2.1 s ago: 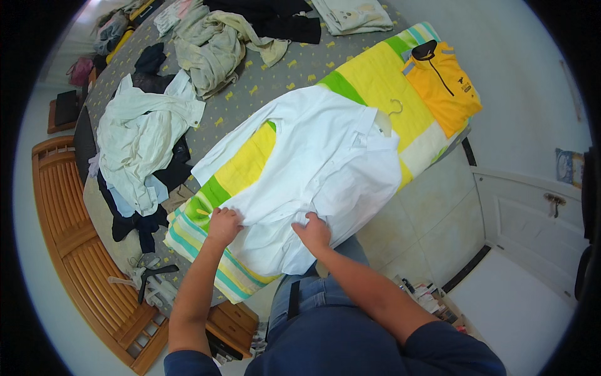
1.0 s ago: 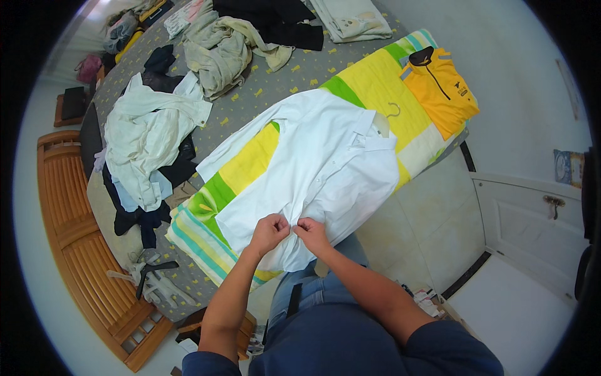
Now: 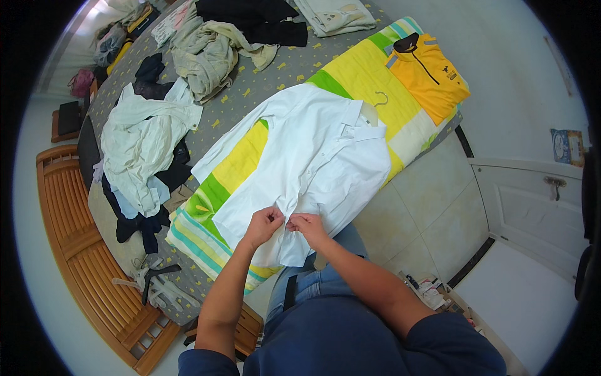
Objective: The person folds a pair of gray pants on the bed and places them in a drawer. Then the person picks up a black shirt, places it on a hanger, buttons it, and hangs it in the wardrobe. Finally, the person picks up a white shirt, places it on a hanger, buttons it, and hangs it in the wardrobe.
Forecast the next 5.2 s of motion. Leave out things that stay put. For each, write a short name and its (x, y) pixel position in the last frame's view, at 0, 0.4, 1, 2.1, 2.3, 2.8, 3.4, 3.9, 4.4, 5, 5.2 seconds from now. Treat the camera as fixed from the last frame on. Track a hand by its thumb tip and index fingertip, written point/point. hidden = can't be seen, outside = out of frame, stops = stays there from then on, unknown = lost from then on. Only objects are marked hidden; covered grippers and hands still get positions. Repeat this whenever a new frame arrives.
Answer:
white button-up shirt: (303, 164) (303, 165) (304, 166) (302, 171) (301, 172) (300, 175) (308, 178) stops
left hand: (283, 219)/(281, 220) (286, 216)/(285, 220) (284, 214)/(283, 213) (281, 229)/(279, 227) (276, 235)/(274, 234) (272, 244)/(269, 242) (270, 240)/(269, 241) (272, 239)/(271, 241) (271, 231)/(273, 234) stops
right hand: (290, 219)/(287, 221) (288, 220)/(291, 218) (290, 215)/(291, 217) (300, 240)/(306, 239) (296, 244)/(299, 244) (280, 245)/(278, 243) (276, 244)/(277, 242) (275, 240)/(276, 240) (274, 238)/(278, 237) stops

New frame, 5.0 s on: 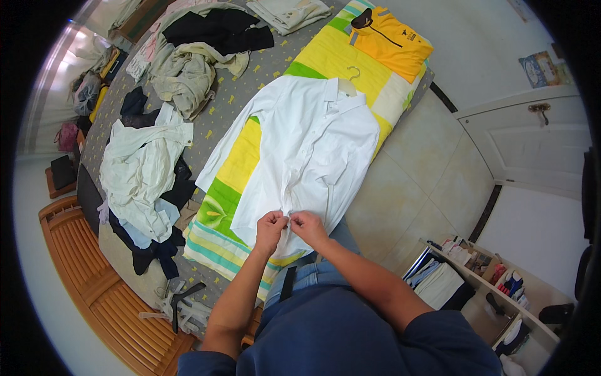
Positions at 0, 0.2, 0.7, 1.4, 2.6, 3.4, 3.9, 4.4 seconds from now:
left hand: (286, 218)/(285, 218) (287, 219)/(287, 219) (286, 218)/(289, 218) (286, 215)/(285, 209) (289, 219)/(282, 211) (254, 224)/(258, 224) (246, 264)/(247, 267) (298, 276)/(296, 278)
right hand: (291, 222)/(292, 219) (292, 221)/(292, 219) (291, 220)/(292, 221) (291, 216)/(292, 216) (294, 215)/(292, 217) (296, 238)/(296, 229) (353, 162)/(358, 158) (342, 104)/(349, 97)

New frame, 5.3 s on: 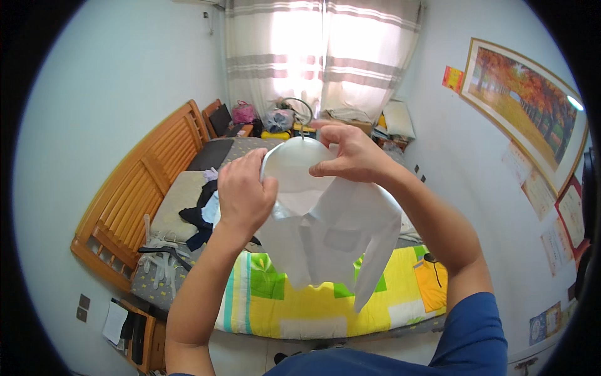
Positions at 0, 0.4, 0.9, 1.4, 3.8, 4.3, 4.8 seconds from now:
white button-up shirt: (315, 230) (270, 241) (208, 256) outside hidden hidden hidden
white hanger with metal hook: (300, 153) (257, 114) (185, 95) (73, 253) hidden hidden hidden
left hand: (275, 179)/(265, 155) (231, 174)/(209, 129) (158, 168)/(140, 157) (95, 327)/(70, 314) unknown
right hand: (318, 171)/(331, 153) (283, 136)/(299, 111) (264, 139)/(256, 105) (160, 196)/(128, 175) unknown

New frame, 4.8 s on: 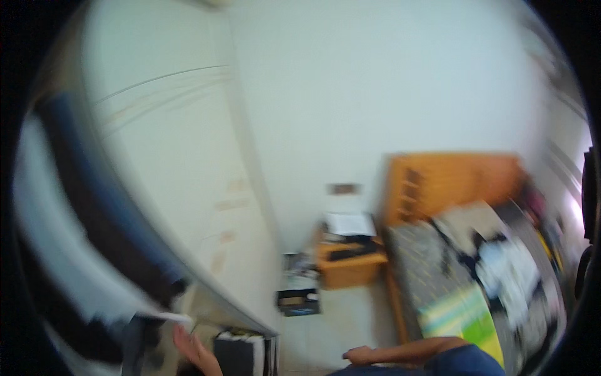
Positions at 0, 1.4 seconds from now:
left hand: (193, 334)/(179, 327) (455, 272)/(453, 274)
right hand: (344, 366)/(344, 360) outside

